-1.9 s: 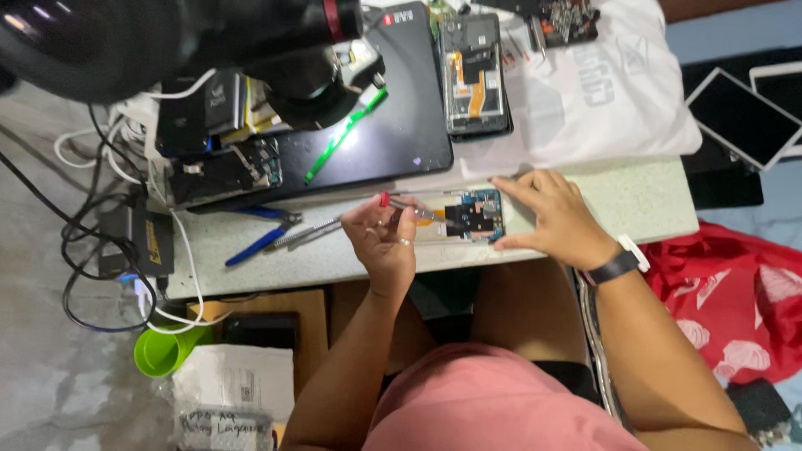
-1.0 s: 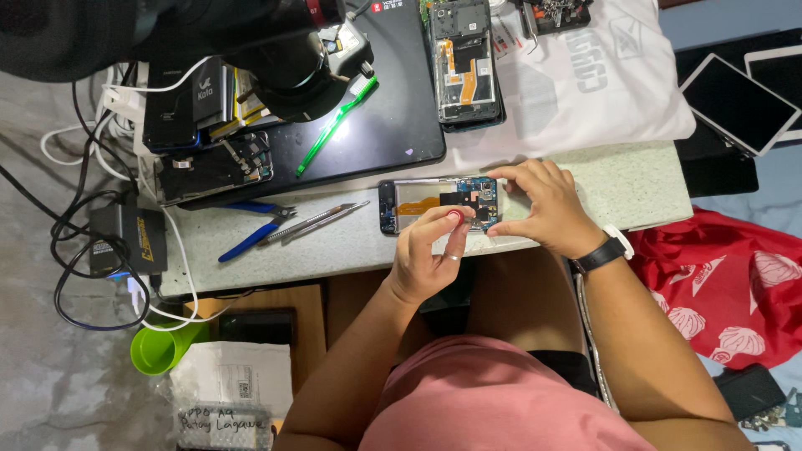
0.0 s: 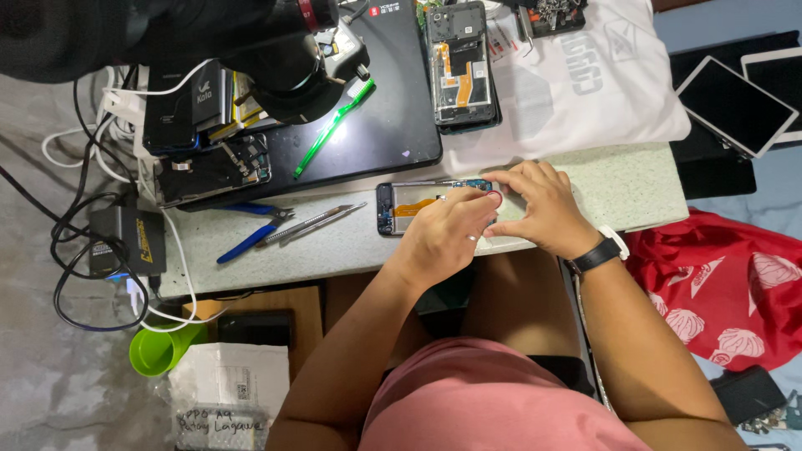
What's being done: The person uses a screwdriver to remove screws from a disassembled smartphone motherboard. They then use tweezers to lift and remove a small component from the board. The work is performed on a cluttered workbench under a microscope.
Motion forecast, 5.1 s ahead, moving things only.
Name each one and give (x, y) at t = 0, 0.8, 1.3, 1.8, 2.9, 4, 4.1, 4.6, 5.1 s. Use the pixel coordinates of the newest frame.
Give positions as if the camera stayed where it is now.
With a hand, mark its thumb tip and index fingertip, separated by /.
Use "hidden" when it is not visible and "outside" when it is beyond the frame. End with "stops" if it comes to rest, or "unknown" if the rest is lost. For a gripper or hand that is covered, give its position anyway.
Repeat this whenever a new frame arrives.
red-capped precision screwdriver: (494, 199) (472, 216) (480, 218) (482, 215) (506, 205) (496, 196) (494, 200) (495, 206) (450, 190)
left hand: (490, 219)/(493, 198) (468, 228)/(466, 215) (474, 228)/(475, 216) (475, 227)/(477, 214) (498, 223)/(506, 204) (495, 218)/(493, 196) (495, 217)/(492, 196) (495, 221)/(489, 201) (460, 200)/(434, 180)
right hand: (485, 236)/(485, 179) (488, 236)/(494, 175) (488, 235)/(493, 176) (487, 235)/(492, 176) (494, 235)/(500, 220) (489, 236)/(498, 222) (488, 236)/(497, 222) (488, 235)/(497, 222) (485, 235)/(485, 198)

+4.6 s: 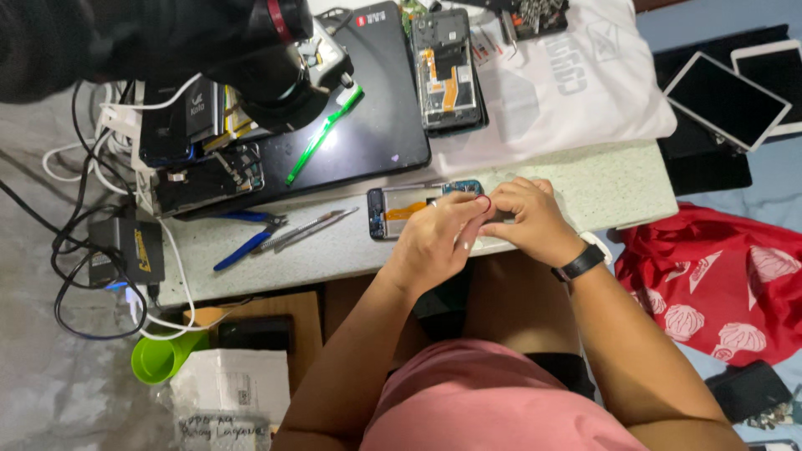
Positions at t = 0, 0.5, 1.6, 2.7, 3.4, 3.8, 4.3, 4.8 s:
red-capped precision screwdriver: (484, 203) (440, 188) (386, 191) (370, 194) (368, 196) (376, 193) (377, 194) (370, 202)
left hand: (485, 218)/(477, 198) (451, 197)/(424, 178) (388, 192)/(354, 182) (370, 191)/(352, 180) (373, 190)/(354, 178) stops
right hand: (481, 233)/(489, 219) (478, 232)/(477, 196) (484, 212)/(477, 157) (462, 203)/(449, 177) (449, 200)/(446, 191) (449, 189)/(449, 188) (449, 203)/(450, 194) (468, 202)/(464, 201)

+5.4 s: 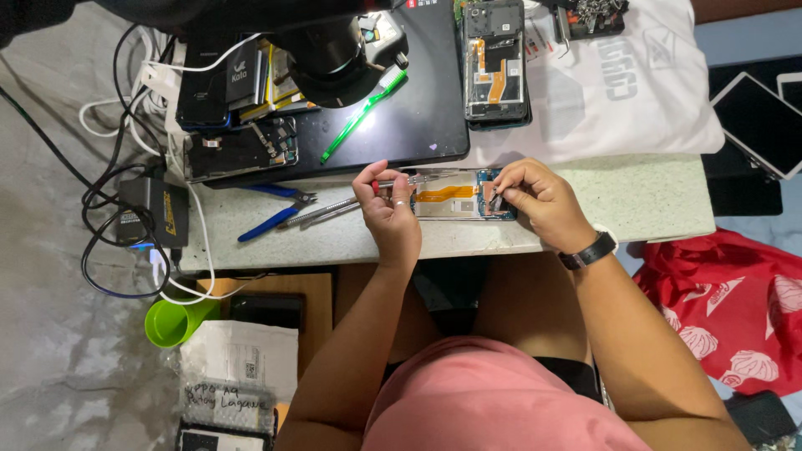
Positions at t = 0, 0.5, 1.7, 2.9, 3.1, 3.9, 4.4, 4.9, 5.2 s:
red-capped precision screwdriver: (401, 182) (397, 184) (484, 165) (479, 160) (474, 166) (458, 189) (477, 182) (482, 191) (475, 196)
left hand: (403, 180)/(385, 165) (400, 178)/(378, 163) (481, 190)/(493, 148) (493, 184)/(487, 147) (474, 179)/(473, 143) (474, 199)/(477, 158) (478, 209)/(495, 185) (478, 218)/(501, 192) (476, 218)/(494, 195)
right hand: (505, 195)/(504, 192) (508, 195)/(507, 190) (499, 194)/(512, 174) (503, 189)/(514, 173) (504, 191)/(515, 174) (506, 181)/(519, 164) (503, 179)/(512, 167) (499, 182)/(506, 172) (505, 182)/(516, 166)

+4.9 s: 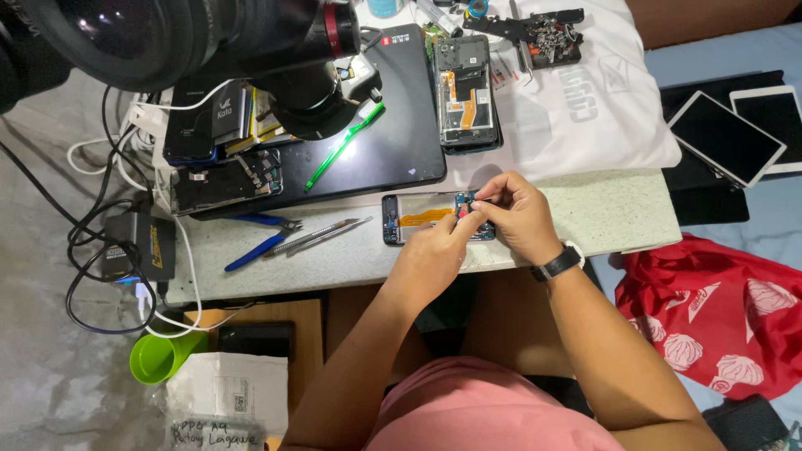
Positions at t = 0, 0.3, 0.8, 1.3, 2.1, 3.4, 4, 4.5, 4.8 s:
red-capped precision screwdriver: (461, 214) (453, 219) (456, 219) (457, 222) (448, 221) (405, 228) (310, 250) (310, 222) (315, 225)
left hand: (459, 240)/(479, 214) (457, 240)/(472, 218) (459, 241)/(477, 222) (457, 243)/(476, 226) (456, 242)/(470, 227) (421, 221)/(416, 198) (331, 240)/(319, 240) (319, 224)/(321, 220) (333, 238)/(333, 232)
right hand: (478, 205)/(484, 195) (483, 205)/(493, 189) (476, 206)/(485, 193) (476, 205)/(485, 191) (468, 207)/(474, 200) (481, 208)/(468, 197) (483, 224)/(471, 214) stops

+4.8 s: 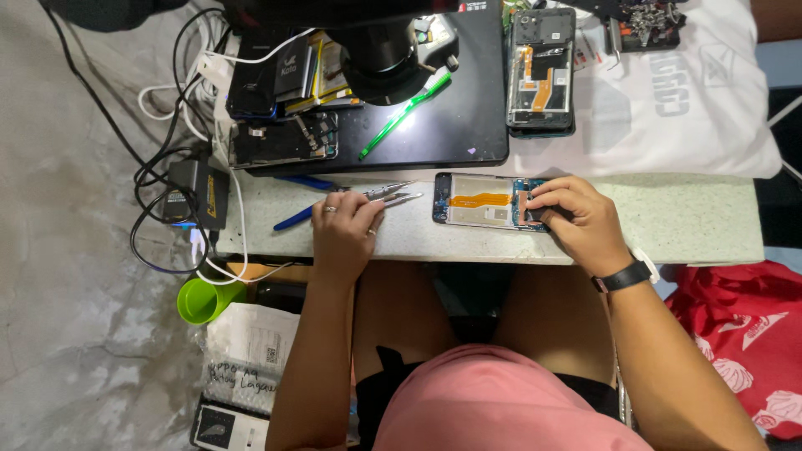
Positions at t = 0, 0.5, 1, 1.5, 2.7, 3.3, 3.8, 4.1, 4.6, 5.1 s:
metal tweezers: (390, 203) (406, 204) (415, 196) (507, 236) (519, 247) (522, 246) (520, 247) stops
left hand: (378, 212)/(378, 205) (387, 214)/(395, 204) (403, 204)/(408, 192) (490, 250)/(487, 241) (508, 269)/(505, 264) (506, 272)/(490, 284) (501, 273)/(485, 285) (501, 272)/(490, 277) stops

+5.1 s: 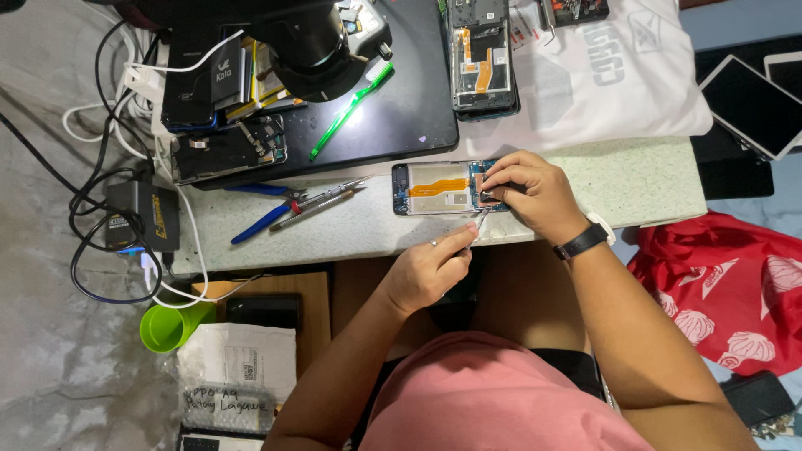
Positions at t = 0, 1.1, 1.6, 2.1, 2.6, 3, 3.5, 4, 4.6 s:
metal tweezers: (477, 224) (422, 230) (448, 225) (448, 225) (448, 225) (432, 227) (412, 229) (415, 224) (421, 225)
left hand: (467, 256)/(456, 264) (467, 251)/(479, 238) (478, 214)/(483, 204) (477, 219)/(477, 215) (479, 217)/(480, 210) (476, 216)/(471, 205) (447, 219)/(450, 203) (446, 217)/(456, 207) (465, 214)/(454, 185)

